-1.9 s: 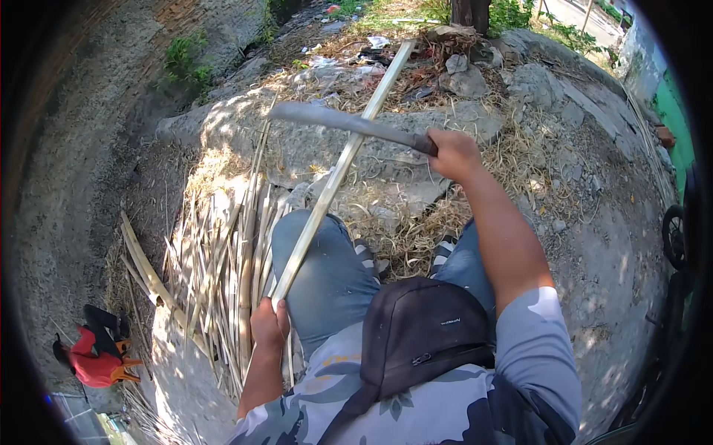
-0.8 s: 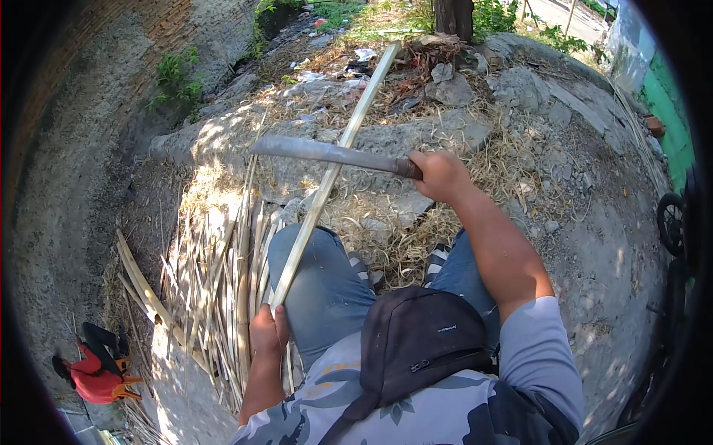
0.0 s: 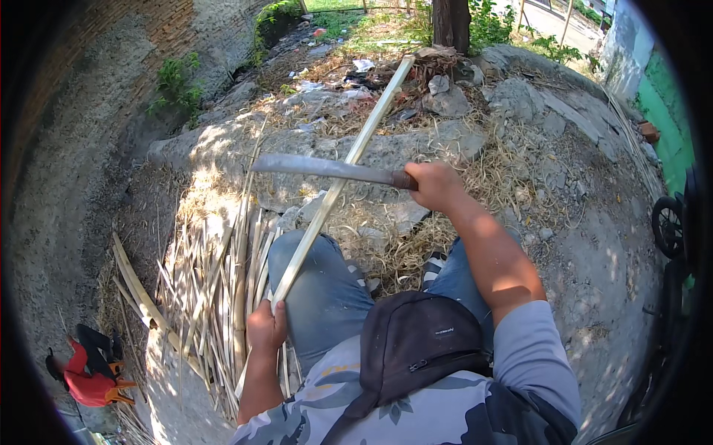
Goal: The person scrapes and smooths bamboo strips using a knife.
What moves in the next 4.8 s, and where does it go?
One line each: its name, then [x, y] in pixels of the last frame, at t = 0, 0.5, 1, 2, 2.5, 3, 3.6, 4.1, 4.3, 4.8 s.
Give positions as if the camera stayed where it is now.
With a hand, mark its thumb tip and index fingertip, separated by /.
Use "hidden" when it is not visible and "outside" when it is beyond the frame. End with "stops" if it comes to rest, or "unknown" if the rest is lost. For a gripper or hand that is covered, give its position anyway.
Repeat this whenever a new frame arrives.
machete with brown handle: [341, 170] [371, 123] [337, 156] [351, 154] [338, 216] [436, 109] [338, 204] [344, 175] [334, 230] [347, 165]
long pale bamboo strip: [325, 209] [314, 213] [310, 212] [328, 231] [328, 234] [335, 243] [326, 230] [326, 226] [328, 237] [324, 224]
left hand: [282, 302]/[272, 314] [274, 303]/[265, 316] [269, 304]/[262, 318] [280, 327]/[277, 341] [281, 322]/[276, 336] [279, 321]/[267, 335] [275, 321]/[276, 338] [277, 319]/[278, 332] [274, 319]/[274, 333] [277, 314]/[280, 327]
right hand: [413, 189]/[412, 177] [426, 168]/[430, 157] [401, 190]/[409, 181] [420, 181]/[418, 170] [408, 209]/[404, 198] [448, 159]/[453, 155] [412, 193]/[410, 185] [419, 189]/[414, 178] [398, 211]/[395, 204] [417, 189]/[416, 181]

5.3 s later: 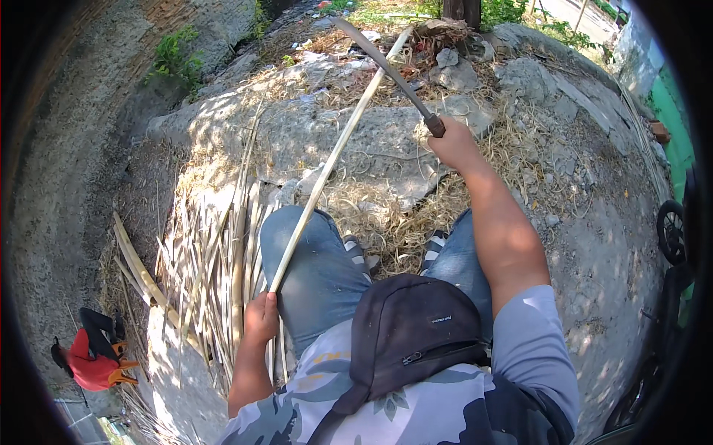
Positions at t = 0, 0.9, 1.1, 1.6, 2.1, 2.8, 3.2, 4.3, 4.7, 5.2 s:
machete with brown handle: [394, 75] [386, 91] [334, 152] [373, 105] [390, 77] [447, 73] [342, 175] [362, 110] [329, 185] [346, 127]
long pale bamboo strip: [315, 194] [321, 203] [322, 196] [318, 214] [319, 214] [322, 200] [325, 215] [326, 199] [324, 205] [324, 194]
left hand: [271, 293]/[275, 306] [271, 292]/[265, 305] [266, 303]/[262, 318] [262, 317]/[265, 334] [268, 317]/[269, 331] [269, 316]/[270, 331] [274, 318]/[266, 329] [277, 306]/[268, 321] [277, 308]/[268, 321] [279, 301]/[270, 314]
right hand: [430, 139]/[434, 132] [430, 146]/[433, 140] [413, 165]/[412, 156] [433, 151]/[431, 144] [437, 135]/[440, 129] [437, 125]/[443, 125] [418, 169]/[415, 161] [431, 155]/[428, 147] [403, 176]/[402, 166] [419, 164]/[419, 154]

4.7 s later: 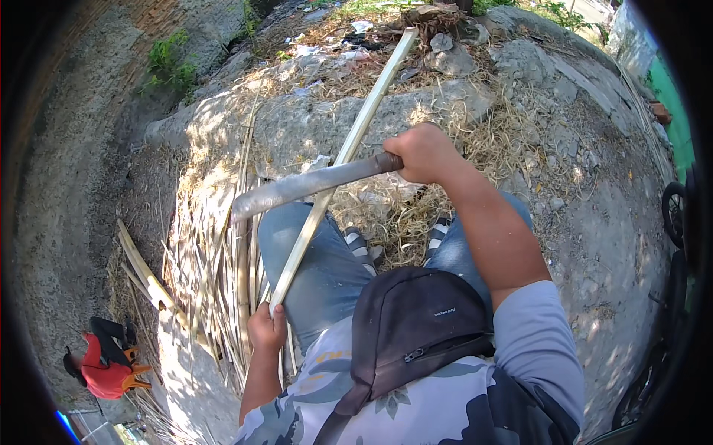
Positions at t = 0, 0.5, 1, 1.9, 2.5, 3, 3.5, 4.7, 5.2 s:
machete with brown handle: [328, 178] [342, 118] [357, 96] [325, 174] [326, 175] [324, 174] [323, 173] [354, 99] [325, 163]
long pale bamboo strip: [324, 198] [324, 187] [321, 185] [318, 191] [318, 192] [315, 193] [314, 191] [318, 173] [319, 190]
left hand: [280, 303]/[273, 317] [283, 296]/[275, 310] [283, 295]/[278, 307] [282, 294]/[275, 305] [282, 294]/[276, 303] [280, 294]/[276, 304] [282, 293]/[274, 303] [283, 292]/[278, 305] [285, 295]/[275, 309]
right hand: [402, 166]/[400, 156] [417, 153]/[417, 143] [430, 140]/[429, 132] [405, 170]/[399, 163] [407, 171]/[403, 162] [405, 174]/[399, 165] [403, 174]/[396, 167] [427, 143]/[427, 135] [404, 162]/[403, 154]

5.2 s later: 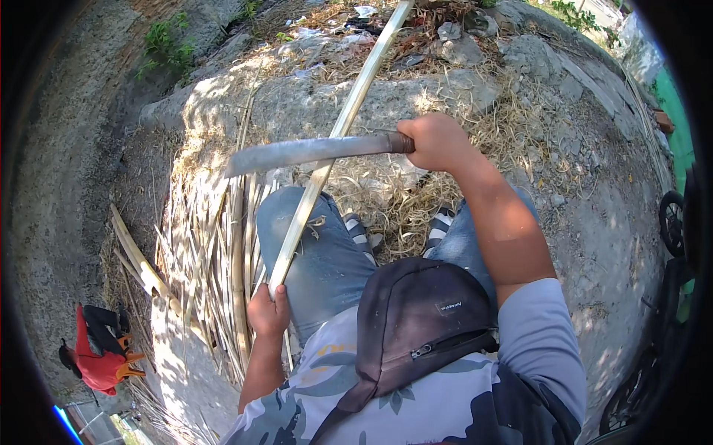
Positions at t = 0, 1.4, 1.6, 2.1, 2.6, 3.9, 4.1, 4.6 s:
machete with brown handle: [328, 148] [321, 187] [384, 57] [392, 63] [356, 82] [316, 201] [397, 57] [329, 195]
long pale bamboo strip: [319, 176] [321, 168] [319, 165] [318, 152] [312, 176] [328, 170] [328, 177] [332, 189]
left hand: [282, 285]/[272, 299] [281, 280]/[272, 292] [283, 275]/[275, 288] [282, 274]/[275, 286] [287, 275]/[277, 285] [274, 276]/[271, 292] [275, 268]/[272, 286] [264, 277]/[263, 294]
right hand: [411, 150]/[410, 142] [401, 166]/[394, 156] [432, 128]/[436, 119] [421, 137]/[428, 134] [420, 132]/[427, 121] [386, 167]/[386, 155] [435, 117]/[437, 111] [398, 172]/[390, 161]

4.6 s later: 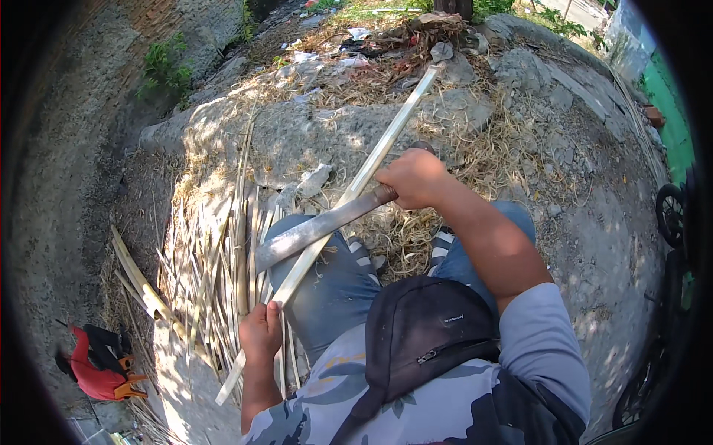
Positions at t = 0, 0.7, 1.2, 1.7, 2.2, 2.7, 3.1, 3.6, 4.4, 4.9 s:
machete with brown handle: [334, 219] [336, 218] [347, 125] [353, 108] [332, 140] [356, 108] [333, 130] [327, 176] [324, 175] [322, 170]
long pale bamboo strip: [336, 214] [337, 202] [335, 191] [328, 183] [314, 178] [317, 180] [307, 178] [308, 187] stops
left hand: [273, 301]/[272, 318] [285, 302]/[285, 318] [284, 299]/[288, 314] [282, 298]/[287, 310] stops
right hand: [401, 195]/[392, 184] [400, 193]/[394, 183] [420, 157]/[419, 145] [423, 148]/[425, 137] [408, 168]/[405, 156] [423, 153]/[421, 141] [407, 169]/[402, 157] [403, 177]/[399, 165] [402, 173]/[404, 163] [392, 185]/[399, 170]

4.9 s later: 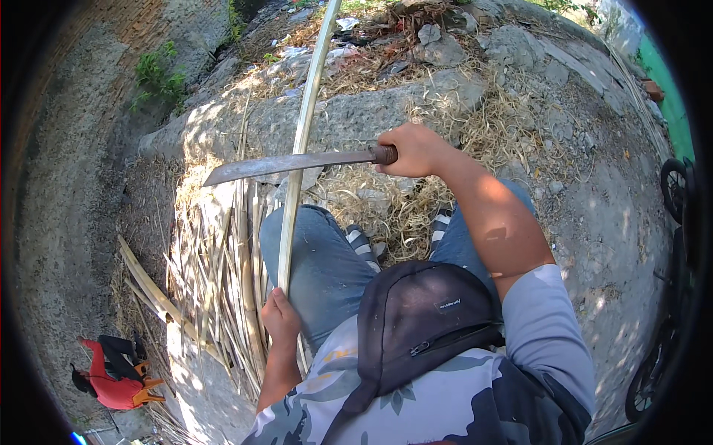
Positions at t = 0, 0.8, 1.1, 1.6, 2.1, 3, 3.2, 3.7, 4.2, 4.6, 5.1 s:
machete with brown handle: [310, 160] [314, 162] [316, 163] [314, 164] [314, 163] [314, 190] [345, 81] [316, 184] [310, 192] [355, 85] [319, 180]
long pale bamboo strip: [295, 176] [297, 180] [299, 180] [300, 181] [300, 184] [307, 175] [311, 172] [315, 170] [310, 174] [315, 206] [310, 228]
right hand: [381, 170]/[388, 154] [390, 169]/[389, 157] [385, 169]/[390, 156] [384, 168]/[390, 156] [381, 171]/[391, 156] [386, 171]/[383, 162] [408, 129]/[409, 121] [395, 169]/[388, 162] [384, 175]/[377, 166] [411, 130]/[413, 124] [392, 163]/[387, 154]

